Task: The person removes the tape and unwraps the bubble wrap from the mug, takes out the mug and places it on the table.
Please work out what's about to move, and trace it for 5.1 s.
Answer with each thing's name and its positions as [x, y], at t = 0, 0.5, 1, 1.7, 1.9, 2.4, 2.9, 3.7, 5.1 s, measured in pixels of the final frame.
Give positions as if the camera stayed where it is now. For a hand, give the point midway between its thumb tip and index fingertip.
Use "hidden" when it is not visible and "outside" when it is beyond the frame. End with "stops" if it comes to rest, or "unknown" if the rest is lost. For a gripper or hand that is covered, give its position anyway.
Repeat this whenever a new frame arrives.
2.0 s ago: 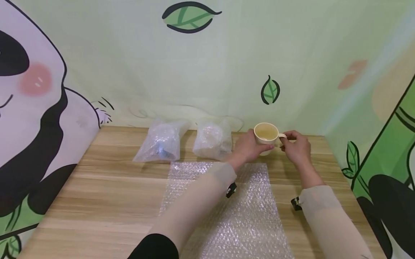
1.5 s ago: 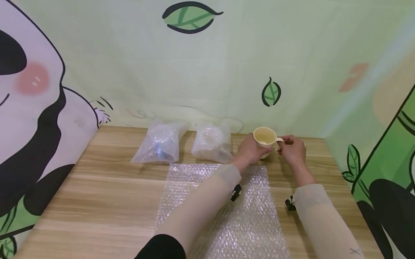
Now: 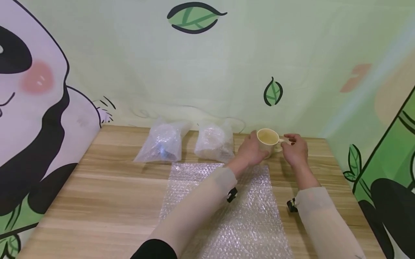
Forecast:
left hand: [255, 140] [246, 132] [229, 127] [203, 129] [202, 131] [206, 134] [206, 133] [202, 133] [202, 133]
right hand: [276, 138] [265, 134] [245, 136] [231, 137] [228, 136] [226, 136] [224, 137] stops

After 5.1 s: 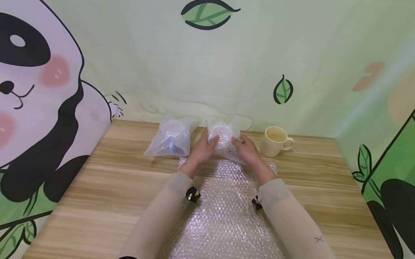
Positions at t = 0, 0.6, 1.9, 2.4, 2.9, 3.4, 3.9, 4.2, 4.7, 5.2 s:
bubble-wrapped white mug: [223, 140] [224, 138] [228, 144] [228, 147] [228, 154] [230, 168] [229, 181] [228, 184] stops
left hand: [210, 130] [211, 128] [212, 133] [212, 136] [213, 143] [214, 157] [214, 168] [212, 171] [211, 174] [226, 186]
right hand: [229, 136] [230, 133] [235, 138] [235, 141] [236, 149] [237, 162] [237, 175] [235, 178] [235, 180] [237, 177]

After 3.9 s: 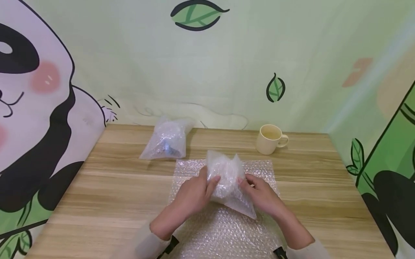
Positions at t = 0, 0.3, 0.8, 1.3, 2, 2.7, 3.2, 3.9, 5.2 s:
left hand: [210, 168] [208, 171] [207, 175] [222, 186] [226, 183] [230, 184] [228, 181] [227, 178] [236, 183]

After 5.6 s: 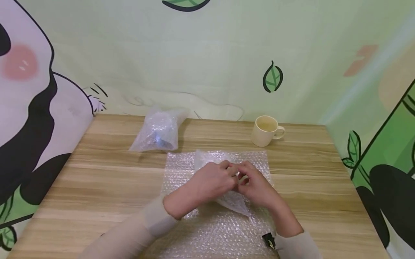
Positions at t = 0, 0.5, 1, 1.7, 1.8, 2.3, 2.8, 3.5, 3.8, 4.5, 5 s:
left hand: [230, 177] [229, 177] [229, 176] [223, 178] [223, 177] [221, 174] [219, 171] [218, 169] [218, 168] [209, 168] [197, 167]
right hand: [226, 172] [225, 175] [225, 175] [222, 171] [223, 170] [223, 174] [223, 172] [219, 171] stops

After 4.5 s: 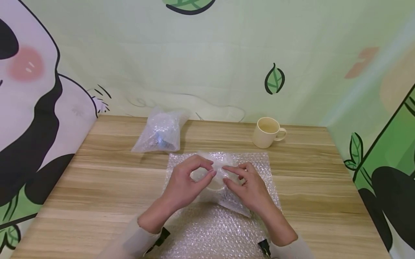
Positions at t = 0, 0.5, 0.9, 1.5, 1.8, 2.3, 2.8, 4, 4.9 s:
left hand: [211, 169] [199, 167] [191, 166] [178, 166] [171, 165] [163, 167] [158, 169] [145, 162] [176, 163]

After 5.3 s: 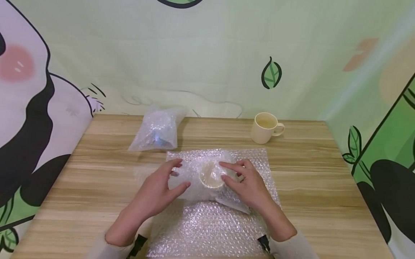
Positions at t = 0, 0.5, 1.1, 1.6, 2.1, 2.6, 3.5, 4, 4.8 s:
left hand: [185, 168] [182, 175] [176, 179] [176, 179] [175, 180] [178, 168] [205, 172] [210, 170] [213, 169]

